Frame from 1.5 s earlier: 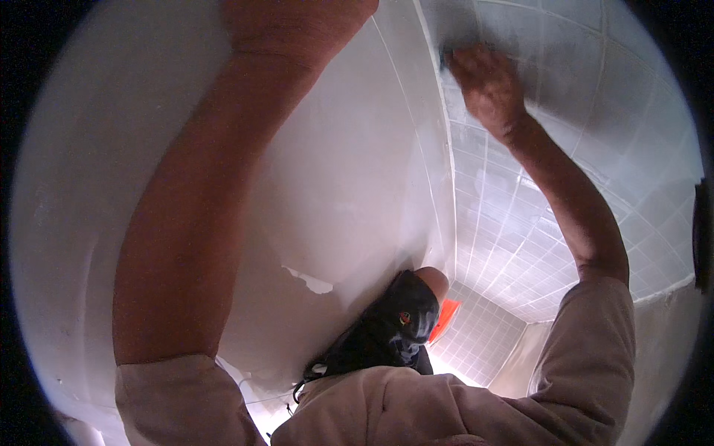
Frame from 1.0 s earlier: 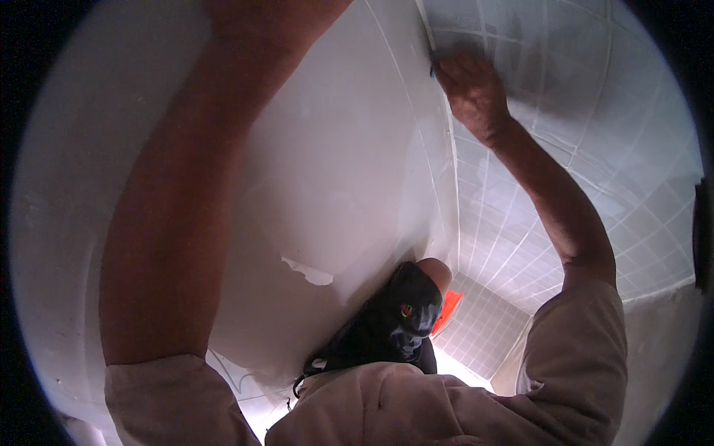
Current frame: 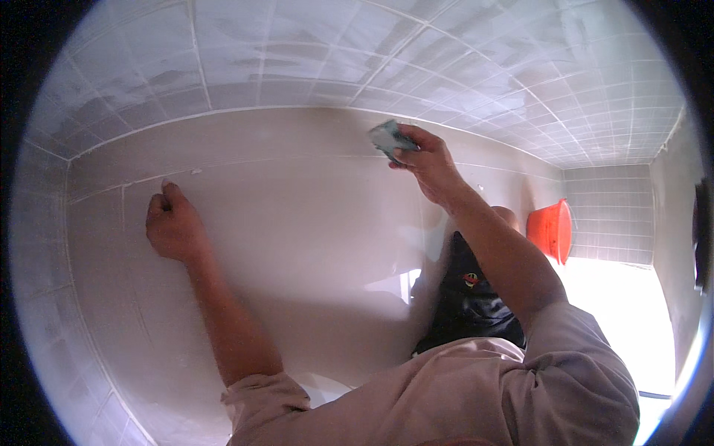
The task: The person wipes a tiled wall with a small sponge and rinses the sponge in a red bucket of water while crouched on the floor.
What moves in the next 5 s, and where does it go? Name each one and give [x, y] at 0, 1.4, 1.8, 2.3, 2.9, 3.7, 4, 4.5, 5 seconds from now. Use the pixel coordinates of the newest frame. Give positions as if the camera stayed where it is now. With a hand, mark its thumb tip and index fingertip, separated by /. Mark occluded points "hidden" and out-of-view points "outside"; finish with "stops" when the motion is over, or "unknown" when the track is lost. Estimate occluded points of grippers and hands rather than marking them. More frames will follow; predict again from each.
small green sponge: [389, 139] [391, 110] [453, 109] [498, 96] [437, 7] hidden hidden hidden hidden
left hand: [166, 180]/[170, 202] [171, 174]/[179, 201] [170, 175]/[177, 203] [169, 176]/[174, 200] [176, 179]/[179, 199] [181, 179]/[187, 195] [192, 175]/[196, 191] stops
right hand: [395, 152]/[392, 129] [393, 102]/[392, 105] [456, 107]/[454, 108] [487, 92]/[492, 98] [452, 36]/[446, 26] unknown

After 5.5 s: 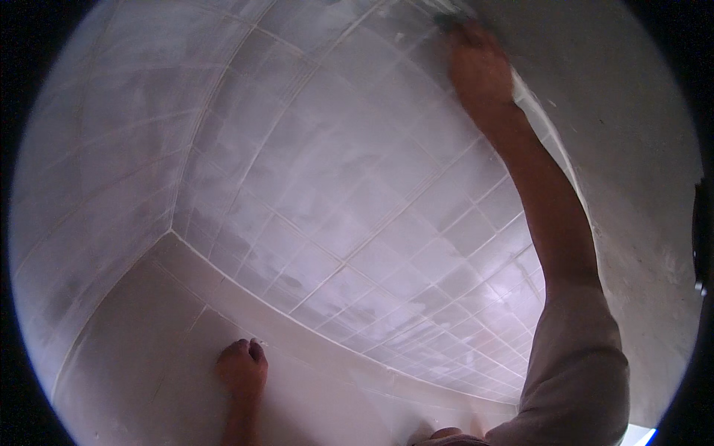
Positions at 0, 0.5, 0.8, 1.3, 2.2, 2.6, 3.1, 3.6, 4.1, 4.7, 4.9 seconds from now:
small green sponge: [448, 22] outside hidden hidden [402, 16] [365, 24] [369, 15] [404, 7] [439, 3] [527, 82] [533, 129]
right hand: [459, 45]/[456, 32] [408, 12]/outside outside outside [424, 41]/[410, 19] [373, 47]/[366, 32] [387, 41]/[377, 27] outside [436, 19]/[441, 2] [526, 110]/[521, 79] [521, 147]/[532, 122]

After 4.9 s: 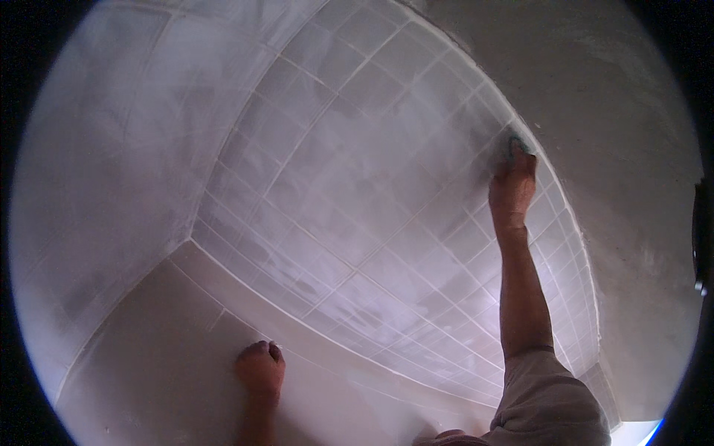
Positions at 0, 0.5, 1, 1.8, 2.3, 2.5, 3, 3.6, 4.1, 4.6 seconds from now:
small green sponge: [518, 146] outside [377, 4] [547, 162] [567, 218] [581, 262] [509, 166] [535, 421] outside outside
left hand: [270, 344]/[266, 353] [272, 346]/[267, 354] [268, 344]/[263, 353] [265, 344]/[260, 351] [263, 343]/[256, 349] [264, 342]/[257, 348] [261, 344]/[254, 348] [244, 329]/[226, 324] [181, 324]/[176, 307] outside/[160, 440]
right hand: [507, 162]/[516, 140] outside [375, 3]/outside [535, 161]/[536, 154] [572, 218]/[575, 212] [574, 256]/[579, 251] [514, 183]/[516, 172] [531, 421]/[532, 416] outside outside

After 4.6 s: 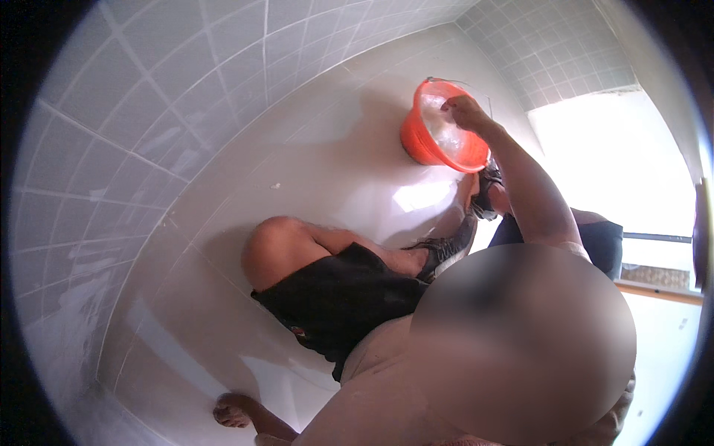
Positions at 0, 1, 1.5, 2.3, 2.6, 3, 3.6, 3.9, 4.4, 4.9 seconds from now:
small green sponge: [449, 116] [481, 110] [320, 56] [153, 153] [274, 83] [233, 103] outside outside outside outside
left hand: [216, 406]/[215, 415] [205, 399]/[211, 413] [203, 396]/[211, 409] [203, 398]/[211, 408] [206, 398]/[212, 409] [205, 398]/[212, 408] [191, 345]/[190, 357] [183, 309]/[175, 323] [163, 279]/[150, 288] [160, 291]/[163, 294]
right hand: [448, 114]/[445, 115] [476, 101]/[474, 99] [317, 54]/[319, 54] [160, 163]/[157, 161] [266, 81]/[264, 83] [231, 104]/[228, 108] outside outside outside outside

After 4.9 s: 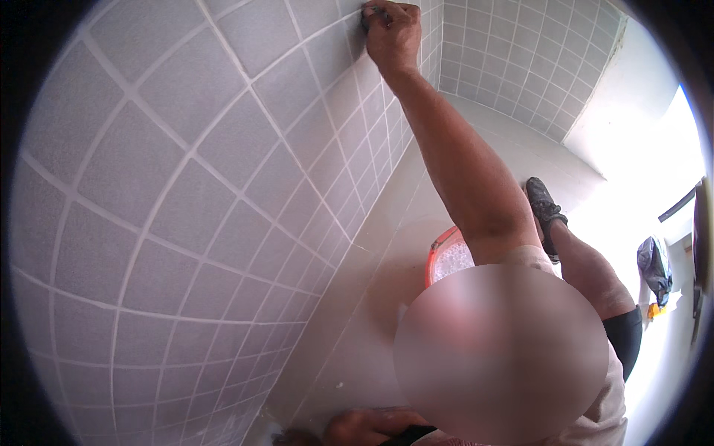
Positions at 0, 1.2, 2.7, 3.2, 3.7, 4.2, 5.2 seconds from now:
small green sponge: [367, 20] [352, 30] [357, 34] [359, 39] [352, 41] [358, 34] [339, 35]
right hand: [381, 12]/[375, 10] [364, 18]/[365, 17] [354, 17]/[354, 19] [358, 11]/[358, 14] [348, 21]/[350, 19] [374, 18]/[366, 7] [362, 21]/[355, 5]

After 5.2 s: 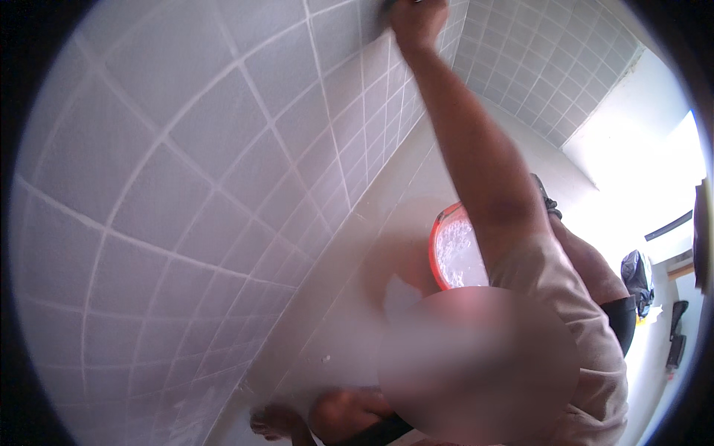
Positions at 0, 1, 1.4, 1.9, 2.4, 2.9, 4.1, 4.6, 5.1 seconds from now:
small green sponge: [390, 4] [384, 126] [463, 204] [463, 217] [437, 247] [367, 288] [372, 321] [337, 361] [331, 334]
red plastic bucket: [461, 250] [461, 250] [461, 250] [475, 245] [450, 265] [374, 303] [369, 323] stops
left hand: [268, 409]/[256, 417] [272, 404]/[258, 412] [278, 403]/[264, 412] outside outside outside outside outside outside
right hand: outside [388, 131]/[389, 123] [461, 200]/[459, 187] [450, 232]/[456, 224] [434, 262]/[431, 246] [361, 308]/[361, 283] [374, 324]/[370, 316] [336, 369]/[339, 357] [334, 337]/[331, 330]

